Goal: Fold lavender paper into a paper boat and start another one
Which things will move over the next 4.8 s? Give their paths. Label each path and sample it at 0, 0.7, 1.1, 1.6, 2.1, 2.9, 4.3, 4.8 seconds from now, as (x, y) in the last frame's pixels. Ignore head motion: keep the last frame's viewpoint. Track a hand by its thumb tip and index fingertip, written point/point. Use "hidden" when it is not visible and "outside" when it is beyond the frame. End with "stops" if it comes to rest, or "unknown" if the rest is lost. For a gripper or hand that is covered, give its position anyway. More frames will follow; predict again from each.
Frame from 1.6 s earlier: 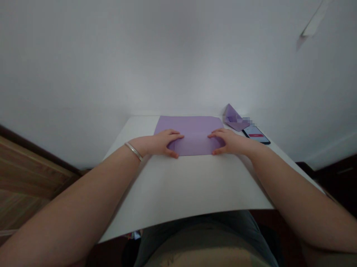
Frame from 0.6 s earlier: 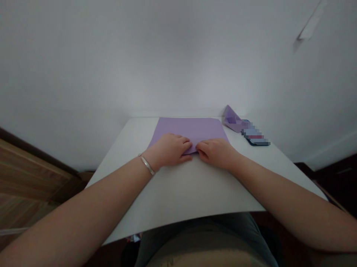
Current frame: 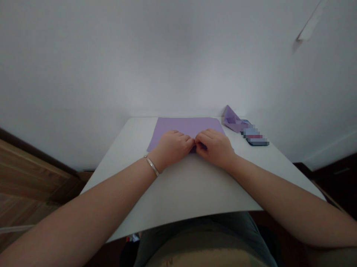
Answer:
partly folded lavender paper sheet: (194, 138) (196, 135) (197, 134) (198, 132) (197, 133) (195, 132) (195, 131) (198, 129)
left hand: (191, 146)/(188, 147) (190, 143)/(189, 142) (187, 141)/(188, 140) (185, 139)/(186, 138) (192, 139)/(190, 140) (182, 138)/(182, 139) (181, 130)/(180, 124) (180, 135)/(181, 130)
right hand: (199, 143)/(197, 145) (208, 142)/(205, 143) (213, 139)/(210, 140) (215, 136)/(213, 132) (203, 139)/(201, 139) (208, 138)/(205, 140) (210, 141)/(206, 142) (212, 138)/(210, 120)

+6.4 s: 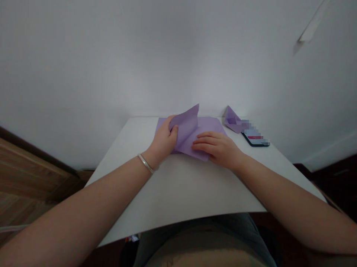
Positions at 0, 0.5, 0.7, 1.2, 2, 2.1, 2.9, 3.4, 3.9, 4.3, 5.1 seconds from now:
partly folded lavender paper sheet: (189, 136) (191, 139) (191, 139) (196, 140) (196, 144) (196, 144) (195, 143) (196, 143) (196, 144) (196, 143) (196, 146)
left hand: (177, 126)/(179, 117) (172, 132)/(177, 117) (179, 136)/(187, 133) (191, 158)/(190, 154) (186, 156)/(191, 154) (186, 156)/(192, 153) (190, 156)/(189, 152) (190, 158)/(189, 151) (188, 159)/(192, 150) (190, 156)/(192, 149) (188, 156)/(193, 151)
right hand: (204, 151)/(191, 150) (209, 160)/(203, 160) (209, 161)/(203, 161) (210, 160)/(207, 161) (209, 156)/(206, 154) (210, 157)/(207, 154) (204, 146)/(213, 147) (204, 146)/(211, 148) (206, 147)/(214, 148) (207, 145)/(214, 147) (209, 162)/(205, 161)

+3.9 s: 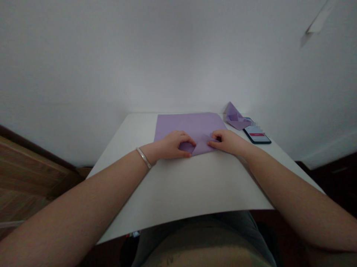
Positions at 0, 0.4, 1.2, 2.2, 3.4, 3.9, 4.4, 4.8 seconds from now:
left hand: (190, 155)/(194, 146) (191, 152)/(194, 145) (190, 152)/(195, 147) (187, 154)/(196, 141) (194, 147)/(197, 141) (193, 149)/(197, 143) stops
right hand: (208, 143)/(217, 144) (210, 141)/(217, 143) (212, 158)/(208, 158) (205, 145)/(211, 147) (204, 137)/(208, 140) stops

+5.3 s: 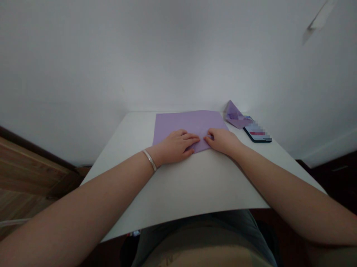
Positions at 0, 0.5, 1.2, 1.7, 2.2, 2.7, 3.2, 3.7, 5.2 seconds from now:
partly folded lavender paper sheet: (199, 137) (198, 137) (197, 135) (198, 138) (198, 138) (199, 139) (199, 139) (199, 138) (200, 128)
left hand: (193, 150)/(200, 140) (197, 148)/(200, 140) (198, 148)/(200, 140) (193, 154)/(199, 140) (192, 153)/(201, 143) (191, 153)/(200, 141) (190, 154)/(199, 141) (190, 156)/(198, 141) (183, 131)/(178, 133)
right hand: (205, 137)/(209, 138) (205, 138)/(208, 135) (201, 150)/(196, 151) (203, 152)/(193, 154) (199, 156)/(194, 157) (211, 151)/(210, 155) (227, 142)/(226, 144) (229, 142)/(228, 144) (218, 135)/(216, 134)

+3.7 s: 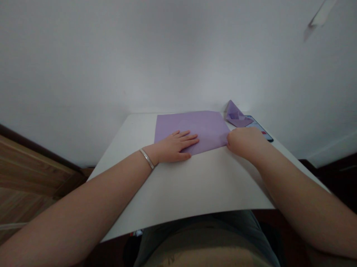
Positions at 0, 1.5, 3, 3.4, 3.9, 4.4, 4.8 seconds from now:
partly folded lavender paper sheet: (200, 138) (200, 128) (198, 127) (198, 123) (198, 125) (194, 110) (196, 131)
left hand: (190, 156)/(199, 141) (183, 131)/(178, 133) (190, 136)/(189, 137) (179, 130)/(179, 130) (188, 133)/(182, 134) (186, 116)/(187, 123) (183, 123)/(173, 110)
right hand: (230, 141)/(230, 143) (219, 134)/(217, 134) (206, 136)/(203, 139) (218, 130)/(213, 132) (217, 129)/(212, 125) (212, 126)/(221, 106) (212, 132)/(215, 111)

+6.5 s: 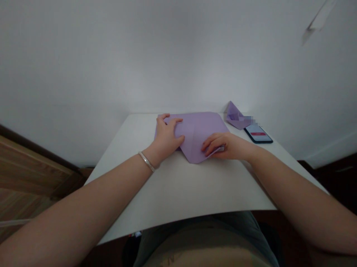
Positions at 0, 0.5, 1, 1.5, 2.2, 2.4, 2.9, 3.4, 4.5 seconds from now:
left hand: (182, 137)/(181, 121) (191, 159)/(196, 141) (191, 164)/(193, 134) (191, 163)/(193, 131) unknown
right hand: (209, 156)/(206, 159) (210, 150)/(206, 151) (204, 142)/(210, 144) (200, 141)/(203, 142) stops

